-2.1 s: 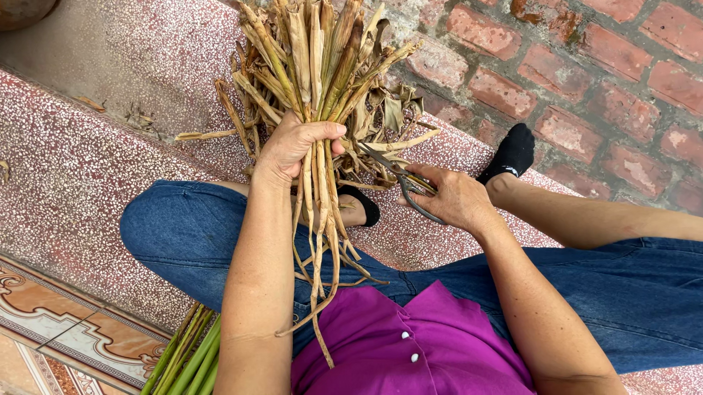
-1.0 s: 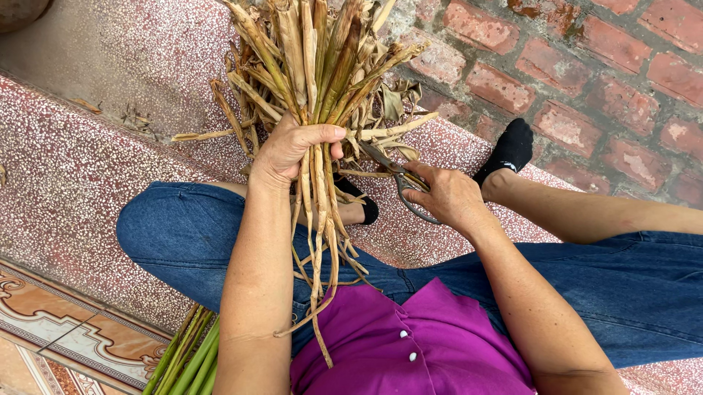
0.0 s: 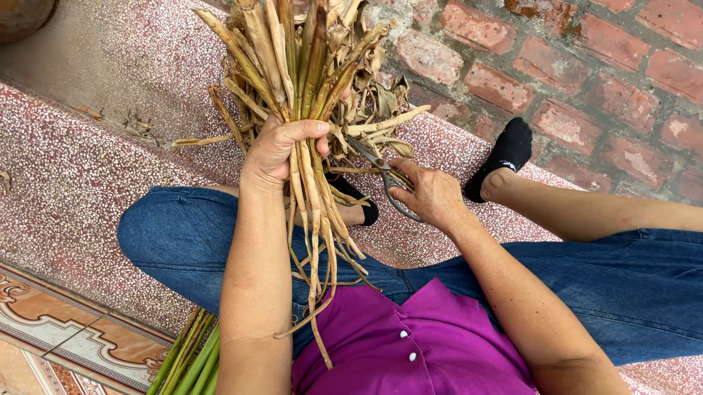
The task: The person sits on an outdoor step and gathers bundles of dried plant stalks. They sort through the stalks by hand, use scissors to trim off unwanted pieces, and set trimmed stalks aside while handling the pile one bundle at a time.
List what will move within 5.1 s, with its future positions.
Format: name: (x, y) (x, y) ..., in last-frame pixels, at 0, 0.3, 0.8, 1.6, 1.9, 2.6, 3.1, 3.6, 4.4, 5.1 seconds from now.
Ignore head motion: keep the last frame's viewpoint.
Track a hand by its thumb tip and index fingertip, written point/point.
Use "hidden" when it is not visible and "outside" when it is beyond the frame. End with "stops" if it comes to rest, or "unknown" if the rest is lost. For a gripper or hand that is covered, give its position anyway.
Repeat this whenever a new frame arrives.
bundle of dried stalks: (303, 134) (274, 124) (284, 133) (312, 133) (324, 140) (323, 139) (329, 141) (320, 142) (204, 172) (251, 180)
metal scissors: (387, 173) (390, 178) (392, 187) (386, 189) (381, 189) (369, 182) (369, 187) (367, 191) (383, 176) (382, 158)
left hand: (324, 127)/(329, 88) (287, 102)/(286, 69) (302, 117)/(301, 98) (327, 120)/(317, 102) (342, 135)/(326, 107) (339, 134)/(334, 109) (346, 146)/(331, 118) (337, 141)/(335, 123) (193, 161)/(188, 132) (252, 169)/(259, 136)
right hand: (392, 193)/(393, 162) (397, 199)/(396, 165) (387, 201)/(385, 178) (381, 203)/(381, 178) (381, 205)/(385, 177) (375, 202)/(379, 167) (376, 206)/(379, 174) (371, 206)/(376, 179) (403, 195)/(368, 186) (390, 155)/(368, 163)

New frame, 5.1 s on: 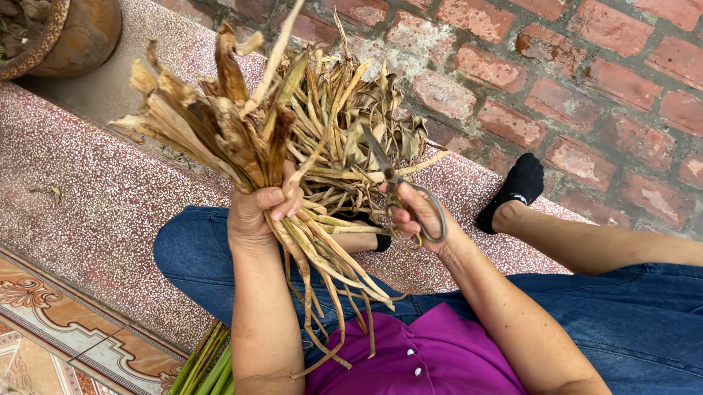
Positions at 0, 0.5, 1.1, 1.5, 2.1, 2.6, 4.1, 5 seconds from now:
bundle of dried stalks: (275, 203) (282, 178) (335, 175) (294, 118) (379, 167) (431, 164) (433, 165) (476, 206)
metal scissors: (395, 187) (433, 210) (422, 221) (422, 221) (422, 221) (422, 221) (422, 221) hidden
left hand: (276, 194)/(284, 164) (291, 156)/(285, 139) (365, 164)/(364, 148) (300, 84)/(298, 77) (326, 154)/(324, 145) (401, 219)/(402, 188) (457, 181)/(460, 159) (481, 218)/(499, 192)
right hand: (403, 185)/(382, 192) (426, 227)/(437, 199) (416, 106)/(409, 103) (365, 233)/(344, 228) (436, 142)/(414, 121) (445, 138)/(449, 129) (474, 179)/(475, 166) (503, 228)/(489, 215)

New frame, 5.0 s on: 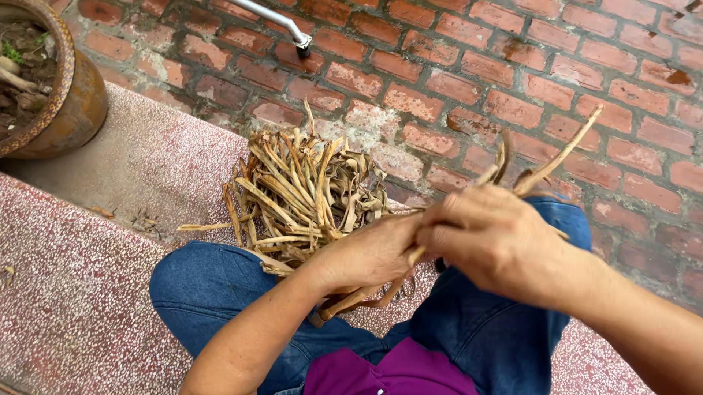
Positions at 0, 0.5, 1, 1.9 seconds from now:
left hand: (430, 253)/(441, 232) (430, 210)/(440, 213) (407, 200)/(413, 196) (433, 219)/(441, 214)
right hand: (442, 254)/(429, 243) (445, 207)/(448, 196) (433, 214)/(433, 204) (446, 213)/(450, 207)

